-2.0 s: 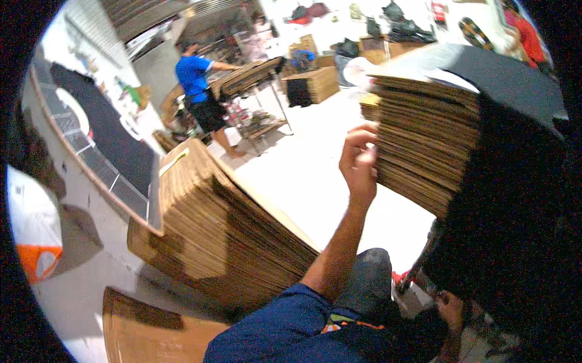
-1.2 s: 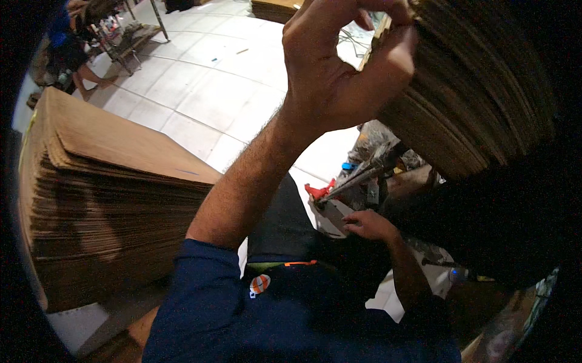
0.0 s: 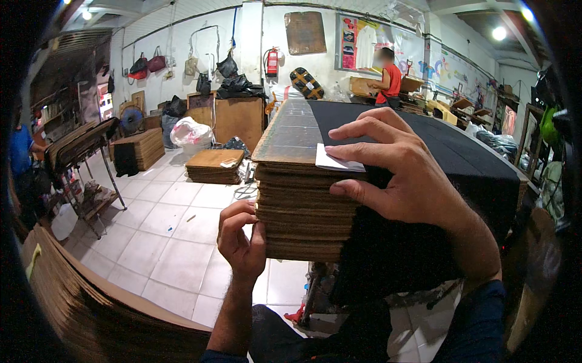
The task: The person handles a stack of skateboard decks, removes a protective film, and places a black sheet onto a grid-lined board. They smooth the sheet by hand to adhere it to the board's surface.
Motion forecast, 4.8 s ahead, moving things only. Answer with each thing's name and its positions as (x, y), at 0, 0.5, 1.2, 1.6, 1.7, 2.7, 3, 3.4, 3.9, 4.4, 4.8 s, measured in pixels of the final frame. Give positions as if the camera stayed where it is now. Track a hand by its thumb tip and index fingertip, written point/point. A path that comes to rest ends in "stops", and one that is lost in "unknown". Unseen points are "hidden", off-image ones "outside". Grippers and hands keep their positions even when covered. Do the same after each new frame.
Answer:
folded white paper: (337, 160) (310, 248) (272, 259) (248, 272) (241, 263) (220, 256) (222, 252) (233, 244) (234, 247) hidden hidden
narrow white paper strip: hidden hidden hidden hidden hidden hidden hidden (267, 305) (289, 268) (287, 221) (277, 225)
left hand: (259, 222)/(253, 218) (254, 226)/(254, 215) (255, 251)/(258, 215) (239, 264)/(256, 215) (240, 265)/(255, 214) (229, 249)/(239, 217) (232, 246)/(239, 216) (239, 245)/(242, 215) (250, 240)/(258, 216) (250, 238)/(264, 213) (249, 238)/(262, 213)
right hand: (343, 185)/(342, 157) (318, 251)/(316, 218) (280, 255)/(277, 245) (260, 266)/(254, 267) (252, 261)/(246, 262) (237, 251)/(229, 245) (239, 255)/(234, 245) (278, 292)/(269, 294) (321, 274)/(309, 272) (308, 231)/(294, 223) (302, 232)/(291, 222)

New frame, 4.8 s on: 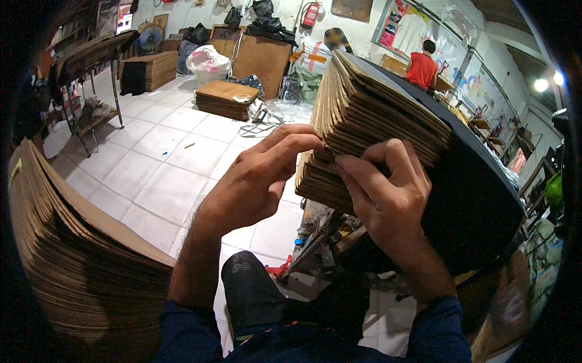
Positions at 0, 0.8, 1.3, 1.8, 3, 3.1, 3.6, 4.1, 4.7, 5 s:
folded white paper: hidden (270, 178) (281, 202) (474, 105) hidden hidden hidden hidden hidden hidden
narrow white paper strip: (331, 163) (372, 175) (397, 182) stops
left hand: (286, 172)/(321, 144) (281, 175)/(316, 147) (277, 195)/(260, 136) (274, 169)/(259, 131) (300, 195)/(299, 175) (299, 194)/(299, 175) (300, 186)/(301, 175) stops
right hand: (353, 178)/(350, 163) (381, 189)/(387, 183) (387, 233)/(398, 211) (486, 117)/(484, 101) (458, 119)/(455, 94) (457, 120)/(456, 93) (457, 121)/(457, 90) stops

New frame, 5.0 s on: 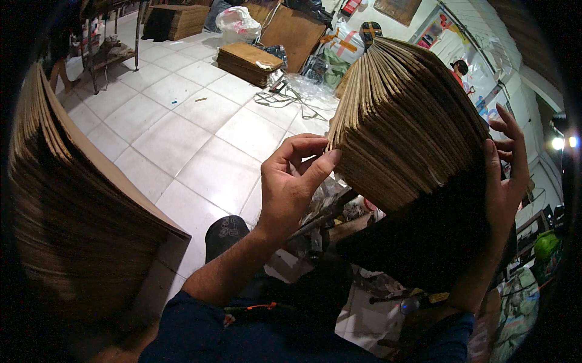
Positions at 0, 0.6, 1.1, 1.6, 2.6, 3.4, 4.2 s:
left hand: (331, 154)/(327, 141) (332, 154)/(326, 139) (336, 143)/(330, 132) (333, 146)/(331, 139) (343, 135)/(336, 137) (351, 129)/(350, 121) (351, 130)/(345, 119)

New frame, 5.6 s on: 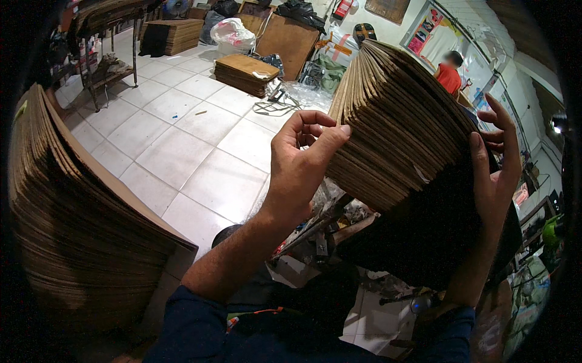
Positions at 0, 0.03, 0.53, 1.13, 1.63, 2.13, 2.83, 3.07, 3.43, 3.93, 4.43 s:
left hand: (346, 128)/(334, 121) (347, 128)/(334, 121) (345, 118)/(333, 115) (346, 119)/(332, 116) (349, 117)/(337, 112) (342, 121)/(342, 116) (340, 124)/(337, 117) (344, 124)/(339, 118) (344, 123)/(337, 118) (347, 109)/(339, 110) (348, 105)/(340, 109)

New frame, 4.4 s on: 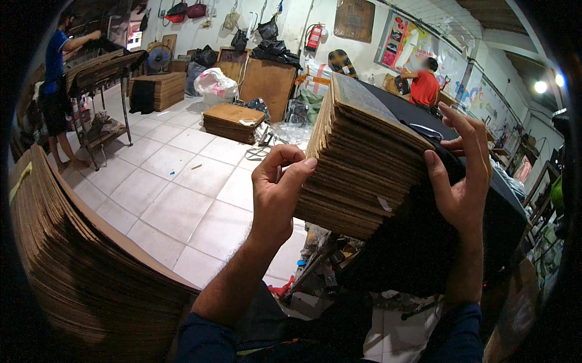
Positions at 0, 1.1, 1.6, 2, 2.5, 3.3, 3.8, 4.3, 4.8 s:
narrow white paper strip: (385, 204) (385, 204) (385, 204) (385, 204) (385, 204) (385, 204) (379, 205) (390, 179) (415, 181)
left hand: (310, 157)/(304, 163) (315, 144)/(312, 161) (318, 141)/(313, 158) (321, 140)/(311, 147) (320, 136)/(318, 132) (310, 135)/(311, 128) (313, 128)/(317, 131) (314, 130)/(320, 132) (311, 137)/(315, 136)

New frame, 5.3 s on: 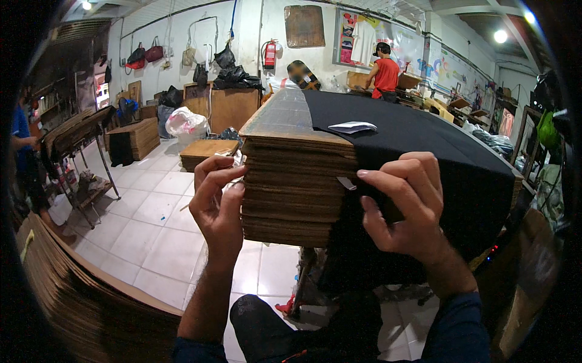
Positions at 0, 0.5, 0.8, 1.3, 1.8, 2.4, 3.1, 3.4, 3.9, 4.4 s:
left hand: (237, 186)/(243, 168) (243, 194)/(246, 171) (246, 186)/(244, 167) (243, 168)/(239, 155) (242, 164)/(236, 151) (238, 170)/(239, 158) (233, 176)/(239, 151) (233, 177)/(241, 150) (235, 176)/(241, 146) (237, 176)/(240, 144)
right hand: (371, 195)/(368, 174) (419, 156)/(419, 123) (421, 158)/(422, 122) (420, 159)/(424, 120) (420, 160)/(427, 118) (421, 162)/(434, 116) (421, 161)/(435, 115) (424, 160)/(438, 113) stops

